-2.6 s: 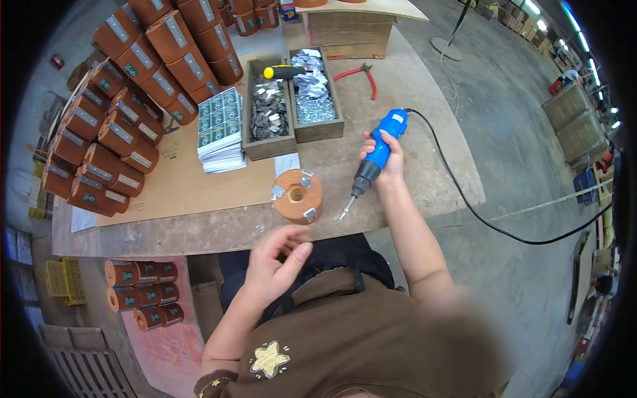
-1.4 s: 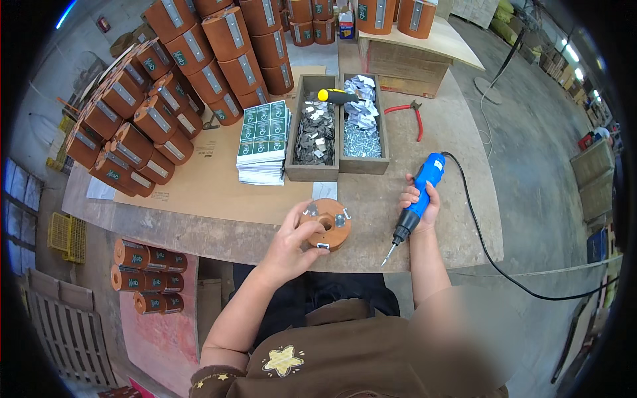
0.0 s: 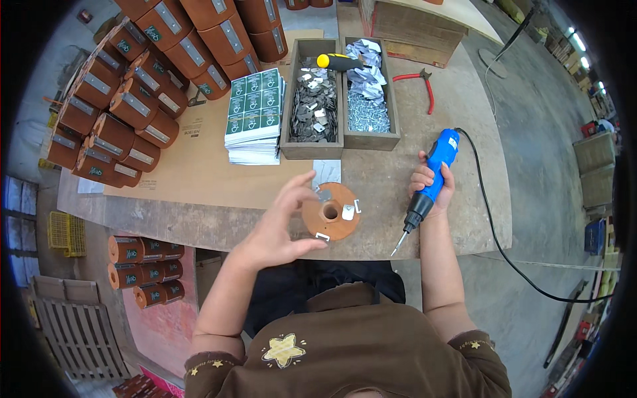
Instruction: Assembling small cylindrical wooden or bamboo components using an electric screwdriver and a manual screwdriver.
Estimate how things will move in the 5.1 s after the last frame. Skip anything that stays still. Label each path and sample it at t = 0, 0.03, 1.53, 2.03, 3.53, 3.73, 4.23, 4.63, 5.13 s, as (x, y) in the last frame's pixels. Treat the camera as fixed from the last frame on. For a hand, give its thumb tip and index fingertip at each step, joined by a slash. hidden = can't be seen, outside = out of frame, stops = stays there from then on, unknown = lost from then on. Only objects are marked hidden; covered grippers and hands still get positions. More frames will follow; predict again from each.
blue electric screwdriver: (433, 179) (433, 179) (431, 176) hidden (468, 188) (489, 204) (501, 235) (498, 238) (491, 227)
left hand: (316, 230)/(317, 200) (314, 226)/(313, 193) (326, 241)/(332, 231) (316, 241)/(328, 223) (343, 249)/(342, 233) stops

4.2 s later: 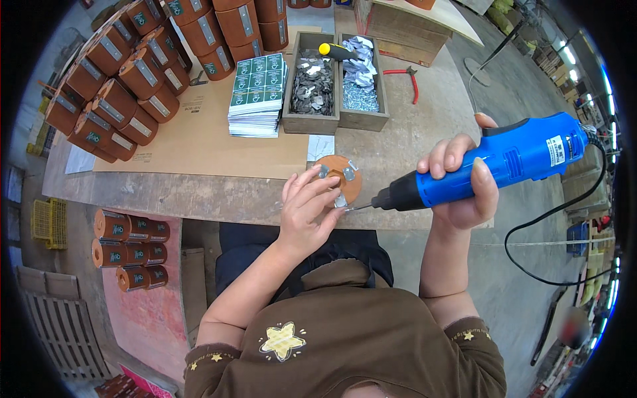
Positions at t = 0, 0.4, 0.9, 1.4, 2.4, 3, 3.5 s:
blue electric screwdriver: (483, 165) (480, 156) (472, 141) (448, 104) (441, 109) (437, 111) (461, 140)
right hand: (485, 167)/(478, 109) (452, 162)/(460, 98) (396, 160)/(423, 92) (355, 151)/(375, 88) (356, 152)/(378, 96) (348, 161)/(368, 101) (457, 136)/(450, 101)

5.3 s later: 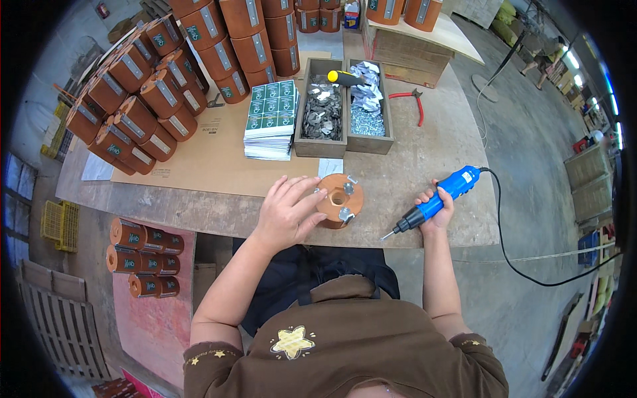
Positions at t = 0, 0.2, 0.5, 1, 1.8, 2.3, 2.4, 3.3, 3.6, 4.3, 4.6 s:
brown wooden cylinder with metal tabs: (338, 200) (338, 200) (338, 200) (342, 201) (356, 209) (358, 206) (360, 208) (364, 202) stops
blue electric screwdriver: (438, 200) (437, 200) (437, 199) (422, 173) (409, 157) (420, 153) stops
yellow and black manual screwdriver: (349, 79) (349, 79) (349, 79) (349, 79) (349, 79) (349, 79) (349, 79) (438, 32) (459, 129) (417, 193) (414, 193)
left hand: (324, 216)/(323, 192) (322, 213)/(320, 188) (325, 220)/(325, 193) (328, 225)/(334, 192) (348, 238)/(353, 214) (348, 234)/(355, 213) (348, 235)/(356, 214) (364, 228)/(363, 210) stops
right hand: (441, 189)/(435, 180) (440, 189)/(435, 180) (441, 188)/(435, 180) (413, 173)/(430, 159) (418, 156)/(420, 141) (386, 107)/(387, 93) (373, 98)/(373, 81) (434, 24)/(447, 14) (481, 125)/(492, 88) (423, 192)/(437, 157) (421, 194)/(435, 158)

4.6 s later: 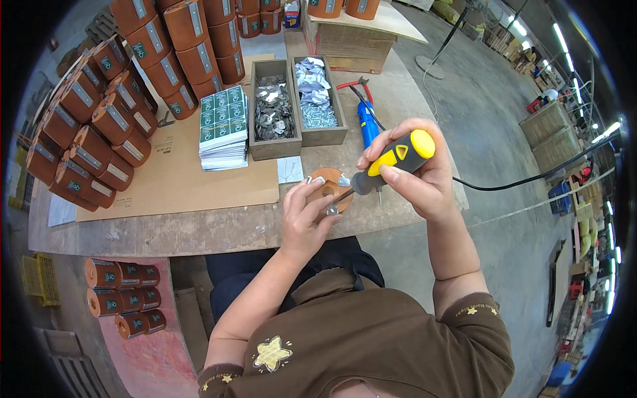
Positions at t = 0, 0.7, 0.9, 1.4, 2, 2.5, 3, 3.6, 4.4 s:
brown wooden cylinder with metal tabs: (327, 191) (326, 200) (330, 205) (331, 208) (334, 206) (331, 201) (328, 196) (328, 196) (332, 206)
yellow and black manual screwdriver: (384, 168) (378, 157) (376, 158) (378, 157) (367, 146) (365, 148) (359, 155) (353, 167) (376, 157)
left hand: (335, 218)/(330, 198) (332, 212)/(327, 198) (330, 210)/(327, 201) (336, 203)/(332, 199) (332, 198)/(334, 196) (327, 219)/(314, 191) (315, 225)/(302, 203) (312, 231)/(299, 211) (335, 192)/(336, 192)
right hand: (390, 170)/(397, 133) (355, 184)/(351, 124) (352, 184)/(349, 130) (350, 183)/(352, 133) (325, 161)/(331, 161) (319, 162)/(334, 162) (327, 129)/(337, 138) (348, 116)/(352, 131) (342, 122)/(340, 124)

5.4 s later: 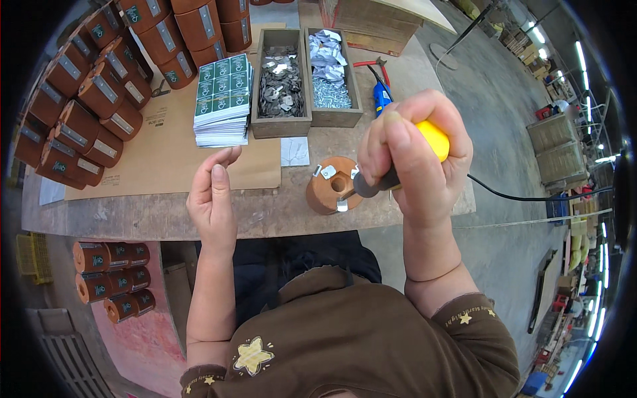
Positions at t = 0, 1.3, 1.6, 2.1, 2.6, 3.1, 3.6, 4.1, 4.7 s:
yellow and black manual screwdriver: (390, 171) (401, 188) (363, 169) (315, 142) (286, 135) (420, 178) (467, 212) (467, 210) (449, 162)
left hand: (215, 167)/(230, 151) (355, 208)/(350, 153) (279, 206)/(265, 165) (223, 197)/(222, 190) (216, 197)/(215, 191) (324, 229)/(318, 202) (338, 208)/(339, 191) (329, 208)/(332, 194) (333, 226)/(341, 200)
right hand: (375, 121)/(390, 134) (420, 138)/(411, 175) (452, 144)/(424, 177) (455, 137)/(428, 173) (434, 116)/(387, 133) (516, 121)/(490, 138) (526, 176)/(512, 191) (516, 178)/(506, 190) (485, 135)/(488, 138)

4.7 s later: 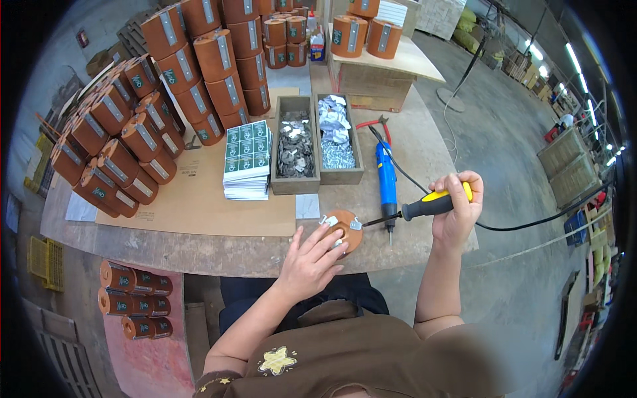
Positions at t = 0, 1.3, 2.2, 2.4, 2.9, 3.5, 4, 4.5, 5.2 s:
brown wooden cylinder with metal tabs: (338, 233) (347, 235) (342, 232) (334, 234) (201, 281) (100, 335) (112, 330) (116, 331) (116, 337)
yellow and black manual screwdriver: (426, 206) (317, 102) (300, 105) stops
left hand: (337, 268)/(343, 245) (349, 261)/(348, 238) (349, 259)/(318, 218) (348, 254)/(320, 217) (247, 276)/(193, 257) (117, 322)/(104, 341) (138, 321)/(118, 333) (144, 323)/(130, 333) (164, 292)/(161, 291)
right hand: (457, 177)/(462, 179) (309, 108)/(314, 91) (356, 221)/(353, 212) (354, 219)/(350, 209) (321, 218)/(312, 201) (319, 230)/(316, 224) (313, 233)/(311, 228) (310, 240)/(309, 235) (320, 235)/(319, 234)

